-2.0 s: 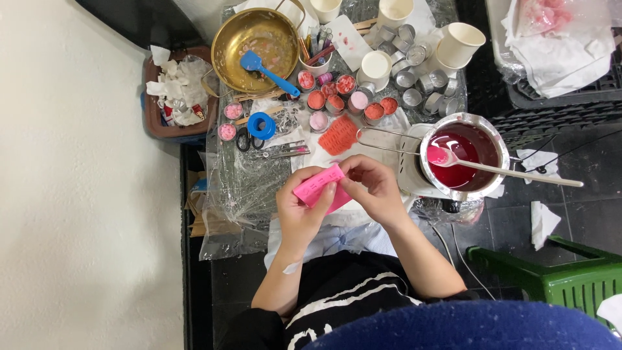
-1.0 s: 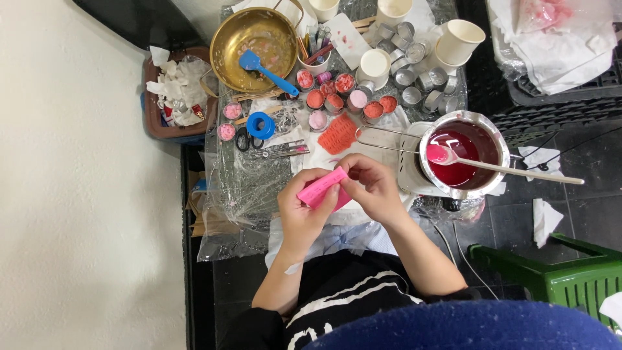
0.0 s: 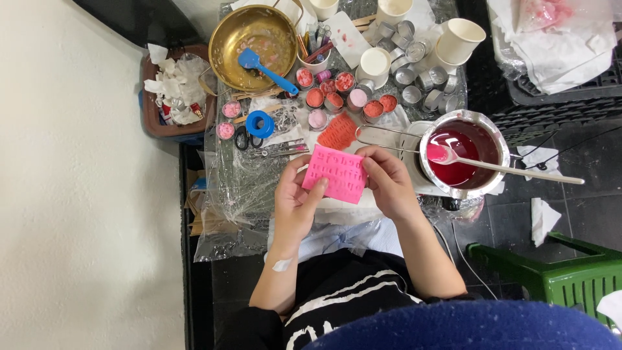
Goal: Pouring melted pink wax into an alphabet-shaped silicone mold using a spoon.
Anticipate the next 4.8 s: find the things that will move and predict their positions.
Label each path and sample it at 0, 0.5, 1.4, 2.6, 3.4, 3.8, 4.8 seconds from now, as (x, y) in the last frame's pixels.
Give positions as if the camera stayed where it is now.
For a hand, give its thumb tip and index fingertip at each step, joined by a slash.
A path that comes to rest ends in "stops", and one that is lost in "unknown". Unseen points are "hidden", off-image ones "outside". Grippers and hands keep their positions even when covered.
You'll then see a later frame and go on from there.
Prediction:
pink silicone alphabet mold: (335, 174) (333, 171) (318, 169) (322, 174) (328, 172) (330, 171) (274, 154)
left hand: (325, 180)/(314, 156) (329, 189)/(308, 156) (323, 183)/(310, 157) (327, 186)/(314, 164) (308, 184)/(316, 167) (310, 183)/(318, 171) (284, 171)/(268, 151)
right hand: (368, 162)/(358, 159) (365, 167)/(352, 157) (342, 181)/(338, 153) (344, 175)/(342, 166) (352, 169)/(347, 163) (357, 167)/(350, 162) (339, 164)/(335, 148)

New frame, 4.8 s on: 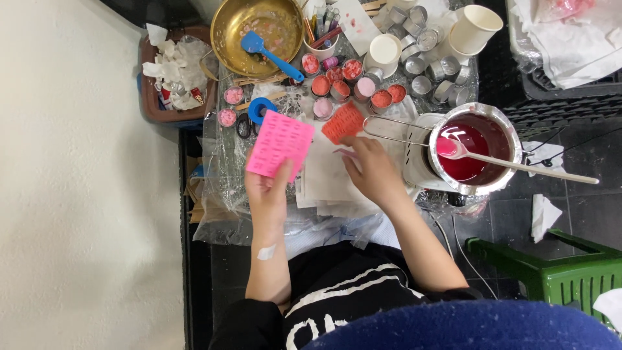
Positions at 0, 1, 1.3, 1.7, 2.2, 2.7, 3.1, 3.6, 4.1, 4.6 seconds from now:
pink silicone alphabet mold: (280, 146) (310, 168) (319, 176) (325, 177) (326, 180) (323, 178) (325, 178) (327, 178) (323, 170) (326, 168)
pink tweezers: (347, 154) (405, 187) (398, 180) (395, 178) (395, 177) (400, 178) (398, 180) (401, 178) (416, 176) (426, 175)
left hand: (290, 163)/(274, 142) (323, 181)/(308, 163) (330, 188)/(315, 168) (337, 191)/(325, 171) (338, 192)/(327, 175) (335, 192)/(321, 170) (336, 192)/(322, 170) (339, 195)/(325, 175) (328, 187)/(318, 177) (327, 186)/(313, 159)
right hand: (345, 158)/(342, 141) (383, 187)/(390, 179) (384, 181)/(385, 177) (385, 177)/(385, 172) (378, 178)/(383, 172) (390, 176)/(391, 172) (380, 180)/(385, 175) (385, 178)/(389, 173) (406, 174)/(408, 166) (415, 169)/(416, 164)

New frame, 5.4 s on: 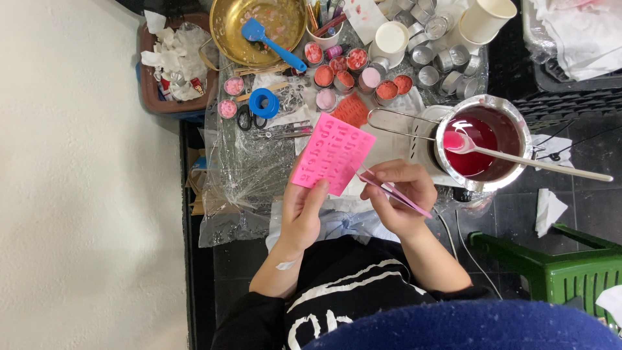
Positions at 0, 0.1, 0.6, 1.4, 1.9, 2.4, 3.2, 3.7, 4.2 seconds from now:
pink tweezers: (395, 193) (396, 191) (392, 193) (387, 200) (397, 195) (396, 194) (383, 198) stops
left hand: (322, 183)/(317, 153) (320, 183)/(319, 156) (312, 185)/(324, 165) stops
right hand: (371, 187)/(385, 175) (374, 187)/(389, 174) (371, 192)/(386, 181) (360, 197)/(373, 186) (380, 194)/(392, 183) (378, 194)/(391, 181) (365, 198)/(373, 184) (361, 199)/(367, 188) (362, 199)/(368, 188)

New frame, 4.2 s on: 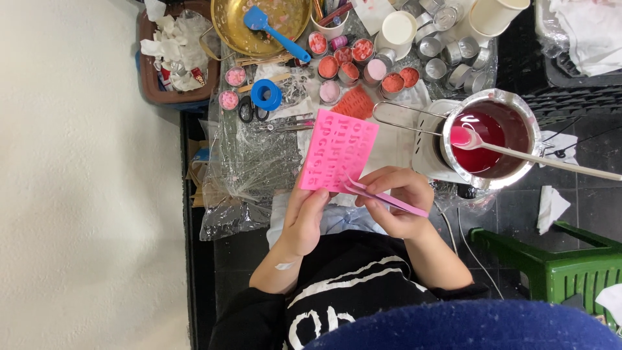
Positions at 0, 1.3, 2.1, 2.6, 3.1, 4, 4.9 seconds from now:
pink silicone alphabet mold: (339, 152) (347, 159) (350, 162) stops
pink tweezers: (386, 198) (414, 183) (409, 179) (410, 175) (409, 170) (424, 171) (401, 188)
left hand: (322, 191)/(328, 160) (330, 191)/(333, 155) (331, 190)/(337, 157) (335, 189)/(341, 155) (338, 190)/(346, 156) (331, 187)/(344, 156) (313, 186)/(339, 159)
right hand: (367, 197)/(374, 186) (399, 179)/(413, 167) (408, 186)/(404, 165) (411, 184)/(406, 155) (410, 179)/(404, 150) (428, 179)/(420, 153) (400, 192)/(407, 176)

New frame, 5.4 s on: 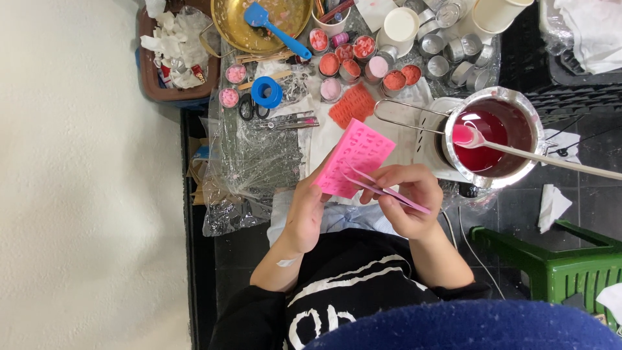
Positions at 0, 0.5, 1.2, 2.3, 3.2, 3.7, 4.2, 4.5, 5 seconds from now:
pink silicone alphabet mold: (355, 158) (352, 158) (352, 156) (355, 157) (355, 160) (349, 165) (339, 182) (339, 179) (335, 172)
pink tweezers: (389, 192) (393, 185) (383, 192) (382, 194) (384, 193) (431, 166) (349, 143) (357, 131) (361, 136)
left hand: (314, 185)/(342, 155) (312, 184)/(341, 156) (319, 187)/(347, 154) (316, 183)/(346, 152) (319, 182)/(350, 149) (330, 175)/(342, 147) (326, 172)/(333, 167) (330, 169)/(337, 163) (339, 163)/(334, 159)
right hand: (383, 196)/(387, 181) (391, 188)/(394, 173) (375, 194)/(381, 180) (377, 197)/(381, 184) (378, 196)/(382, 182) (426, 171)/(421, 152) (346, 181)/(344, 150) (353, 148)/(350, 129) (345, 164)/(349, 153)

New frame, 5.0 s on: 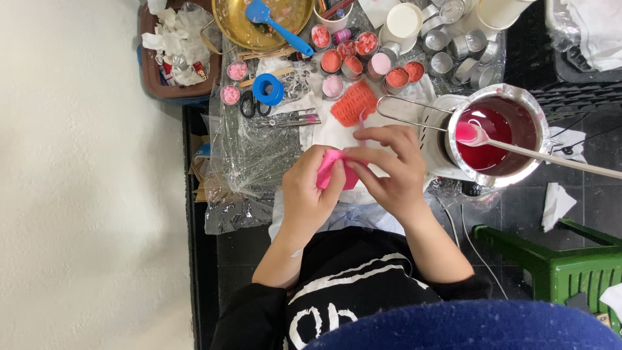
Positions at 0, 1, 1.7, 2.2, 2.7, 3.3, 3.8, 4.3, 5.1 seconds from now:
pink silicone alphabet mold: (336, 169) (342, 176) (348, 167) (353, 172) (352, 173) (355, 175) (351, 162) (351, 157) (331, 142)
left hand: (340, 160)/(336, 156) (332, 163)/(331, 160) (327, 161)/(335, 154) (342, 166)/(346, 157) (345, 170)/(349, 158) (344, 171)/(349, 161) (327, 164)/(337, 150) (323, 162)/(336, 146) (323, 163)/(311, 134)
right hand: (347, 161)/(350, 149) (373, 147)/(380, 139) (484, 133)/(483, 126) (361, 172)/(357, 159) (358, 167)/(359, 159) (361, 165)/(371, 160) (393, 151)/(402, 149) (469, 129)/(488, 122) (408, 159)/(404, 144)

